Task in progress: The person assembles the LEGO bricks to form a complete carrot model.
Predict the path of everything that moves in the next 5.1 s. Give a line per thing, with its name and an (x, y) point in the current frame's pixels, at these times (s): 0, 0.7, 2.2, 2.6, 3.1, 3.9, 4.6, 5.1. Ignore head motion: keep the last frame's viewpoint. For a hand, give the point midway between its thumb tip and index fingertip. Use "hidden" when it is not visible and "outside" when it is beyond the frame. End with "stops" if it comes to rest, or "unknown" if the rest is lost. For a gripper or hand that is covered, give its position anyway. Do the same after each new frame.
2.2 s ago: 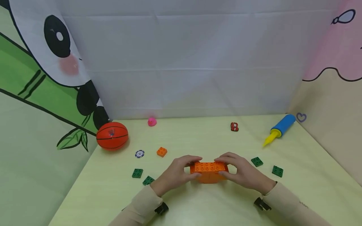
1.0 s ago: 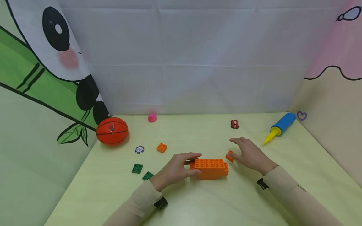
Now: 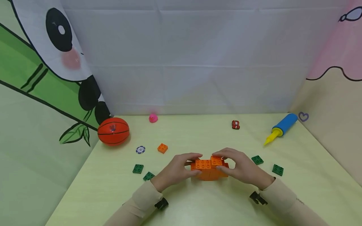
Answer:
small orange LEGO brick: (163, 148) (163, 148) (202, 158) (204, 159) stops
small green LEGO brick: (149, 176) (149, 176) (149, 176) (149, 176) (149, 176) (149, 176) (149, 176) (182, 158)
left hand: (197, 163) (197, 162) (200, 154) (202, 156) (201, 155) (174, 154) (147, 175) (179, 155)

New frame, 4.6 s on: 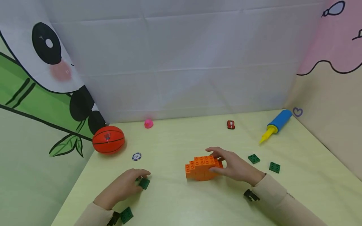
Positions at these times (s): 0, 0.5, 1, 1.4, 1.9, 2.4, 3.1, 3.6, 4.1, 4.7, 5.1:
small green LEGO brick: (144, 183) (176, 162) (194, 161) stops
small green LEGO brick: (126, 215) hidden hidden hidden hidden (128, 213) (151, 176) (199, 157) (204, 159) stops
left hand: (143, 182) (174, 160) (192, 158) (193, 159) (182, 160) (134, 203) (154, 172) (199, 153) (203, 156) stops
right hand: (202, 159) (202, 159) (202, 159) (202, 159) (202, 159) (202, 159) (202, 159) (202, 158) (202, 158) (202, 159) (215, 152)

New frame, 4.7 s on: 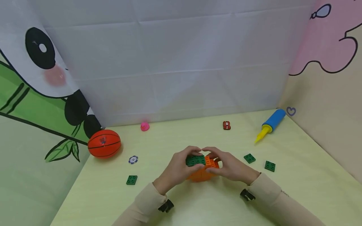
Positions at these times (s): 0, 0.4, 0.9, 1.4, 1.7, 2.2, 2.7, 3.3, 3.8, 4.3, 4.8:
small green LEGO brick: (249, 158) (249, 158) (250, 158) (238, 153) (213, 157) (209, 159) (209, 159) (209, 158) (209, 158) stops
small green LEGO brick: (270, 166) (270, 166) (270, 166) (270, 166) (270, 166) (270, 166) (270, 166) (269, 166) (249, 158) (213, 156) (215, 156)
left hand: (198, 157) (198, 157) (195, 158) (188, 158) stops
right hand: (199, 159) (211, 153) (239, 157) (226, 151) (204, 154) (200, 154) (200, 155) (257, 163) (238, 154) (203, 154) (205, 153)

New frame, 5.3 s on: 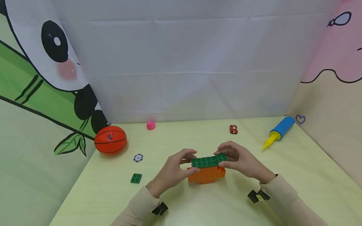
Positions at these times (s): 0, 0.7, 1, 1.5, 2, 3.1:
small green LEGO brick: (136, 178) (136, 178) (136, 178) (136, 178) (147, 175) (191, 162)
left hand: (194, 161) (194, 161) (194, 161) (149, 169) (148, 171) (191, 159)

